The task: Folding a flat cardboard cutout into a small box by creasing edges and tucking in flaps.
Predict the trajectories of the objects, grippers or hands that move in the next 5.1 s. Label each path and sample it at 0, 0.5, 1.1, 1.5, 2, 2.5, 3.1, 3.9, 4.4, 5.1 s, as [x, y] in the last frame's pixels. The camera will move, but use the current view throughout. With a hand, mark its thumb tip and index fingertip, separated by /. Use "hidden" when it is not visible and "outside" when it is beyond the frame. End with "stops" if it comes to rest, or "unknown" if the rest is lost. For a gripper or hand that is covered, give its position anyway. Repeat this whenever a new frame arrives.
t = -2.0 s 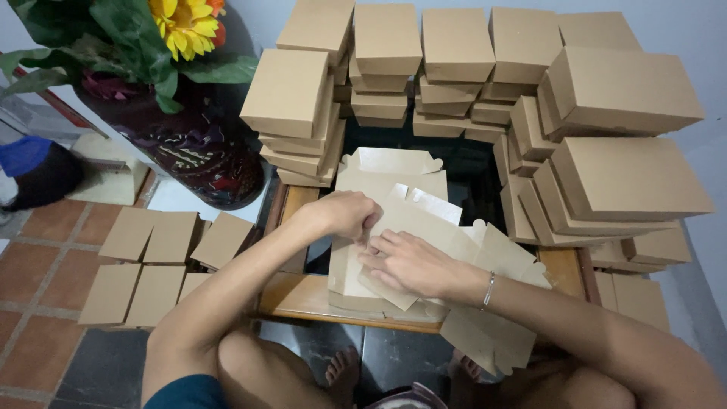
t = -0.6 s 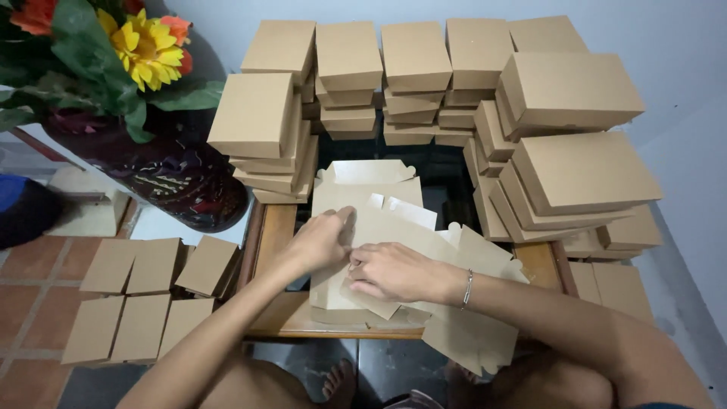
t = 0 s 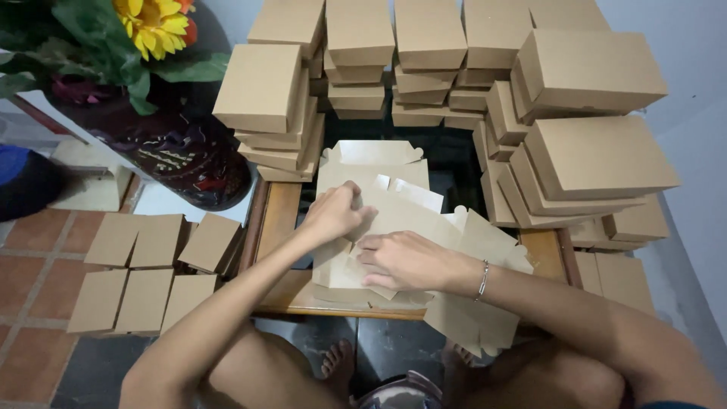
flat cardboard box cutout: [437, 259] [437, 258] [441, 261] [429, 259] [416, 243] [414, 231] stops
left hand: [374, 211]/[359, 196] [385, 205]/[366, 197] [362, 216]/[373, 212] [369, 221]/[386, 200] [358, 203]/[367, 181] [337, 197]/[345, 159] [343, 273]/[357, 227] [343, 236]/[341, 239] [344, 230]/[341, 239] [347, 231]/[342, 230]
right hand: [362, 282]/[361, 265] [370, 292]/[362, 266] [368, 291]/[363, 264] [356, 302]/[358, 270] [353, 314]/[354, 265] [361, 278]/[362, 249] [373, 281]/[368, 245] [372, 251]/[377, 252] [384, 251]/[370, 236] [390, 261]/[389, 257]

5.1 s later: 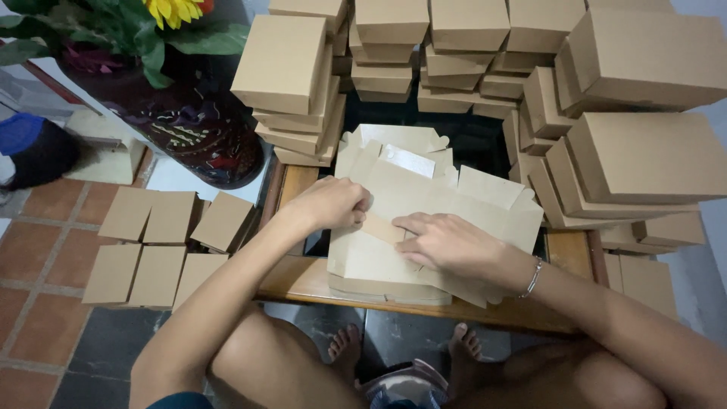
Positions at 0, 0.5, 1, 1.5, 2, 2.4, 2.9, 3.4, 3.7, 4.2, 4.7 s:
left hand: [363, 219]/[358, 218] [363, 220]/[358, 216] [361, 220]/[358, 217] [366, 208]/[363, 199] [386, 205]/[372, 202] [395, 202]/[374, 208] [394, 205]/[375, 213] [391, 211]/[375, 214] [391, 213]/[376, 215] [391, 214]/[377, 213] [397, 233]/[388, 225]
right hand: [408, 253]/[406, 249] [406, 253]/[419, 251] [392, 245]/[396, 245] [381, 235]/[383, 238] [372, 238]/[380, 240] [359, 244]/[376, 238] [382, 246]/[392, 240] [404, 245]/[402, 244] [407, 244]/[401, 245] [414, 240]/[405, 247] [422, 237]/[414, 252]

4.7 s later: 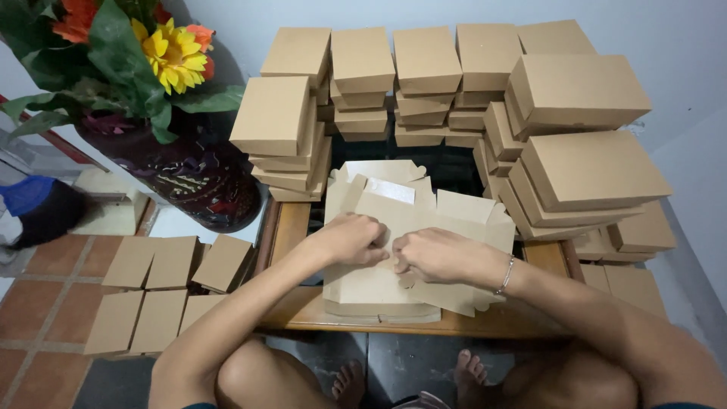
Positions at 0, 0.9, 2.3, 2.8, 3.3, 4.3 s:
flat cardboard box cutout: [416, 236] [398, 239] stops
left hand: [384, 255]/[377, 249] [372, 269]/[366, 268] [380, 272]/[370, 272] [373, 262]/[366, 271] [374, 259]/[367, 267] [363, 284]/[366, 274]
right hand: [407, 258]/[403, 273] [399, 293]/[399, 272] [392, 267]/[397, 272] [402, 270]/[408, 270] [401, 272]/[409, 270] [380, 269]/[389, 268]

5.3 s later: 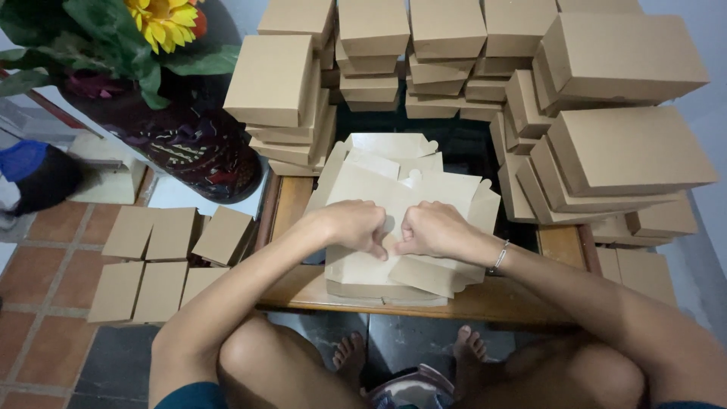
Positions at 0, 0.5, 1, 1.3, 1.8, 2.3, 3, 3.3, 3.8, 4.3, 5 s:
flat cardboard box cutout: [401, 219] [402, 220] [402, 219] [402, 221] [398, 222] [377, 230] [368, 243] [356, 236] [354, 220] stops
left hand: [379, 259]/[374, 250] [385, 251]/[381, 241] [399, 253]/[395, 236] [403, 256]/[399, 241] [409, 257]/[410, 254] [386, 266]/[388, 263] [388, 285]/[389, 277] [388, 264]/[384, 262] [378, 248]/[368, 250] [377, 278]/[384, 251] [379, 283]/[392, 252]
right hand: [400, 248]/[416, 250] [401, 249]/[419, 249] [413, 253]/[427, 248] [419, 250]/[433, 247] [425, 237]/[430, 228] [412, 238]/[410, 214] [424, 219]/[420, 194] [420, 198]/[406, 177] [417, 256]/[402, 236] [423, 292]/[410, 249] [418, 290]/[416, 257]

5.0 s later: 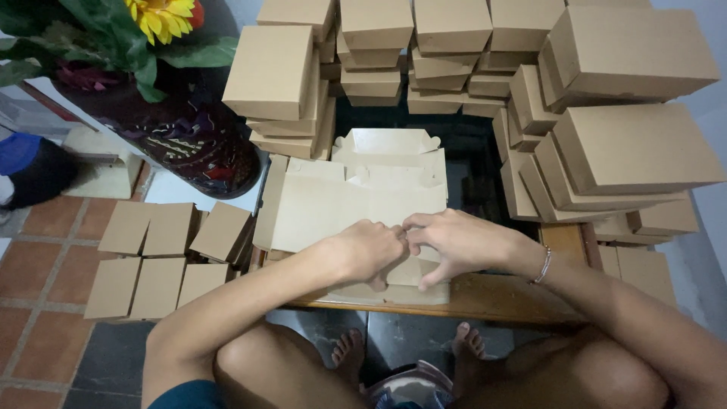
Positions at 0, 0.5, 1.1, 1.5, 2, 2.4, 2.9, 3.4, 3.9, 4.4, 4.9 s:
left hand: [380, 281]/[393, 249] [379, 277]/[387, 251] [391, 251]/[381, 254] [384, 243]/[378, 244] [380, 240]/[371, 223] [381, 242]/[366, 217] [380, 231]/[367, 220] [373, 227]/[365, 221] [370, 228]/[364, 222] [375, 224]/[365, 219] [376, 223]/[368, 219]
right hand: [420, 289]/[418, 255] [418, 287]/[415, 256] [420, 248]/[430, 253] [424, 238]/[433, 240] [422, 252]/[432, 240] [412, 254]/[426, 245] [396, 252]/[408, 244] [379, 251]/[394, 245] [374, 250]/[389, 248] [395, 251]/[412, 246] [406, 254]/[426, 246]

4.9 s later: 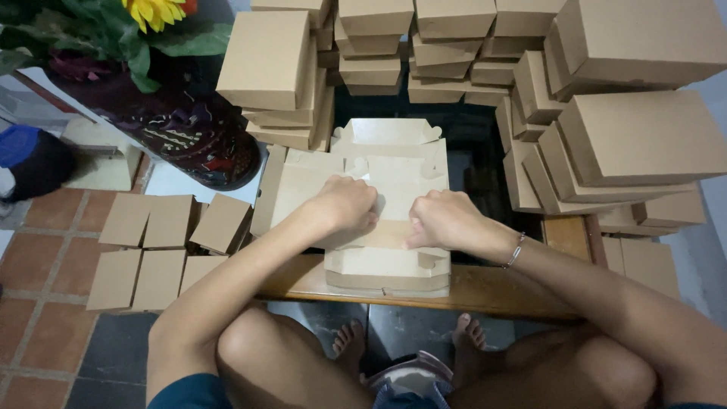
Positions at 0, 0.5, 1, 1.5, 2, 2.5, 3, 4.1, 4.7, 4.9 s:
flat cardboard box cutout: [352, 201] [353, 202] [349, 207] [341, 212] [336, 211] stops
left hand: [375, 215]/[367, 212] [378, 224]/[378, 208] [408, 249]/[405, 235] [387, 248]/[387, 238] [392, 260]/[390, 244] [399, 243]/[385, 243] [399, 237]/[392, 240] [384, 261]/[389, 251] stops
right hand: [406, 247]/[427, 238] [420, 243]/[437, 234] [439, 237]/[442, 236] [422, 258]/[420, 235] [412, 262]/[414, 235] [419, 245]/[427, 237] [423, 250]/[436, 245] [410, 248]/[425, 243] stops

